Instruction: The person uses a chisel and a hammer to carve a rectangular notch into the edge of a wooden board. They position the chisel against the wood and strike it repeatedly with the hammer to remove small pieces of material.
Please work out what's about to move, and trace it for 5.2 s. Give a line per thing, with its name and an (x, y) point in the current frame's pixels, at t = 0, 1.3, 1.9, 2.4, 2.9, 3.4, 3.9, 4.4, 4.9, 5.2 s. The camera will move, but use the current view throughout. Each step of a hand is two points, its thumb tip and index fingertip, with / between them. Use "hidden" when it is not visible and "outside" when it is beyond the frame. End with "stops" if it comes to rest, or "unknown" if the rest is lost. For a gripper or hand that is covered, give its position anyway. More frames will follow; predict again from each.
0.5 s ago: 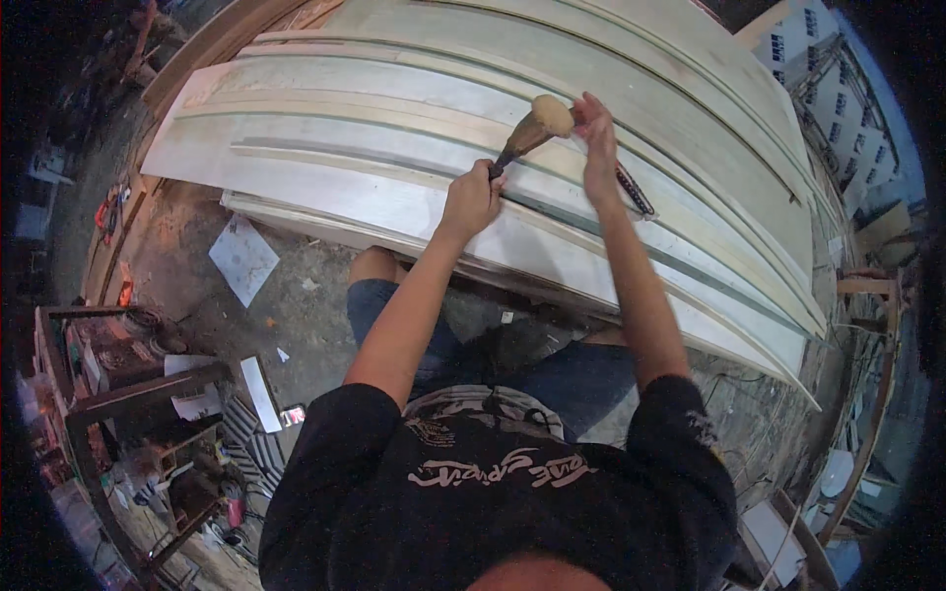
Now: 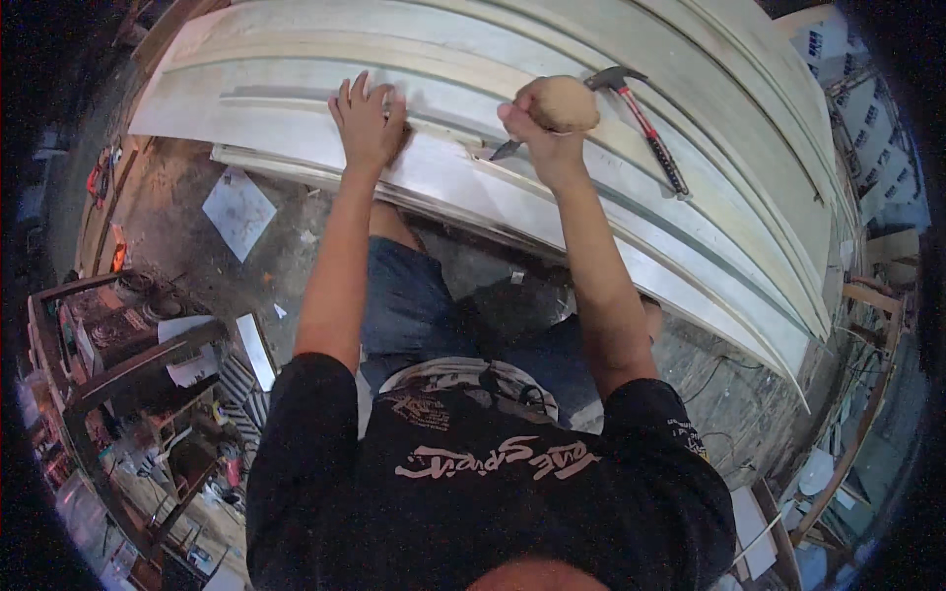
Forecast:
wooden-handled chisel: (541, 118) (685, 264) (614, 316) (633, 321) (650, 323) (661, 320) (677, 312) (675, 311) (667, 306) (666, 303)
long pale wooden strip: (639, 248) (639, 248) (585, 263) (598, 267) (586, 268) (575, 264) (567, 251) (573, 251) (568, 242) (568, 241)
left hand: (401, 93)/(388, 82) (373, 89)/(365, 78) (527, 239)/(544, 218) (539, 231)/(546, 220) (530, 233)/(527, 219) (511, 228)/(511, 211) (506, 219)/(497, 197) (511, 219)/(501, 198) (506, 210)/(503, 192) (503, 210)/(500, 190)
right hand: (497, 104)/(516, 108) (680, 233)/(683, 242) (595, 308)/(603, 297) (644, 298)/(636, 292) (654, 303)/(645, 295) (671, 307)/(667, 299) (680, 295)/(671, 296) (670, 294)/(675, 285) (665, 292)/(670, 285) (665, 289)/(671, 282)

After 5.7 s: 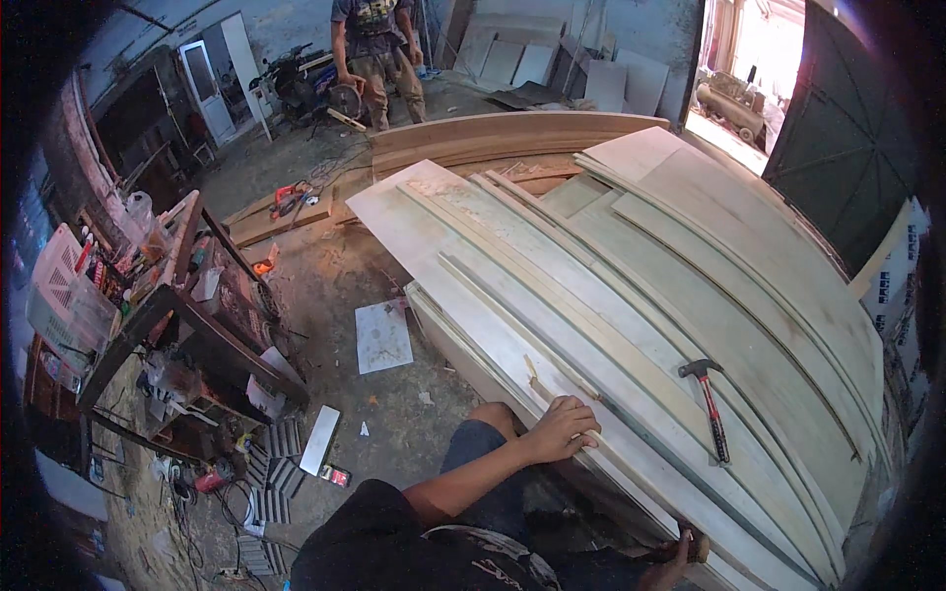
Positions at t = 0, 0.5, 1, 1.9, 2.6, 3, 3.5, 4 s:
wooden-handled chisel: (683, 548) (687, 541) (680, 536) (681, 572) outside outside (669, 398) (621, 351)
long pale wooden strip: (627, 479) (638, 492) (641, 490) (666, 506) (644, 493) stops
left hand: (593, 440)/(596, 427) (571, 431)/(584, 428) (581, 422)/(592, 417) (575, 413)/(582, 402) (596, 415)/(601, 384) (579, 408)/(579, 378) (545, 344)/(546, 336) (545, 347)/(547, 340)
right hand: (687, 538)/(699, 531) (687, 524)/(694, 518) (685, 516)/(688, 516) (720, 580)/(715, 566) outside outside (726, 418)/(713, 376) (666, 347)/(651, 323)

